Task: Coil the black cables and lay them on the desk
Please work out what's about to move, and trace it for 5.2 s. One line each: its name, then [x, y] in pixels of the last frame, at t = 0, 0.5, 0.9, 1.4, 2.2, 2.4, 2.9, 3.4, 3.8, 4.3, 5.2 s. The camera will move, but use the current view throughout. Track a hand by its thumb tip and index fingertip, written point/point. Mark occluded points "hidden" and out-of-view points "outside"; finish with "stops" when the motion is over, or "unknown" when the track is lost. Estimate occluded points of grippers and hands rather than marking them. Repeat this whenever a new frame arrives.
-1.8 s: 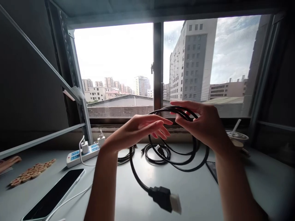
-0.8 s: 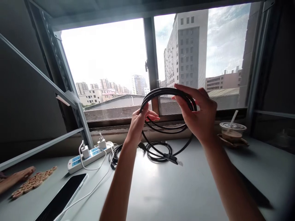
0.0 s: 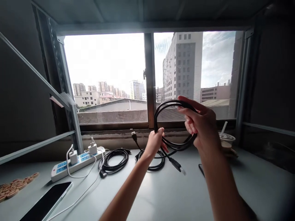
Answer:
black HDMI cable: [175, 126] [179, 125] [173, 125] [170, 123] [167, 136] [172, 138] [172, 128] [171, 129] [156, 126] [153, 127] [150, 126]
left hand: [163, 128]/[165, 138] [164, 131]/[165, 146] [168, 135]/[172, 156] [162, 133]/[167, 133] [152, 133]/[161, 130] [164, 138]/[174, 135] [162, 140]/[170, 141] [161, 147]/[169, 145] [138, 124]/[144, 128] [139, 126]/[142, 122] [138, 110]/[140, 113]
right hand: [177, 108]/[177, 97] [184, 105]/[190, 94] [179, 108]/[181, 97] [179, 112]/[180, 104] [165, 121]/[165, 112] [168, 118]/[166, 115] [167, 116]/[165, 110] [166, 117]/[165, 108] [163, 119]/[164, 113] [162, 120]/[163, 127] [155, 116]/[161, 128]

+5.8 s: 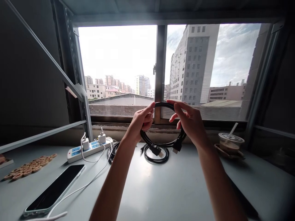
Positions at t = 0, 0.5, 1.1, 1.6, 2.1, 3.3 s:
black HDMI cable: [164, 126] [160, 127] [166, 117] [159, 118] [159, 127] [156, 150]
left hand: [156, 103]/[150, 116] [153, 109]/[151, 117] [158, 110]/[159, 112] [152, 113]/[151, 126] [152, 120]/[150, 130] [146, 143]/[147, 143]
right hand: [174, 104]/[166, 101] [165, 117]/[164, 107] [181, 107]/[179, 97] [173, 110]/[172, 101] [169, 121]/[167, 115] [165, 144]/[162, 140]

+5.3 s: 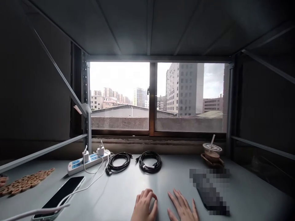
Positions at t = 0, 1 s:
left hand: [154, 200]/[158, 202] [156, 193]/[162, 201]

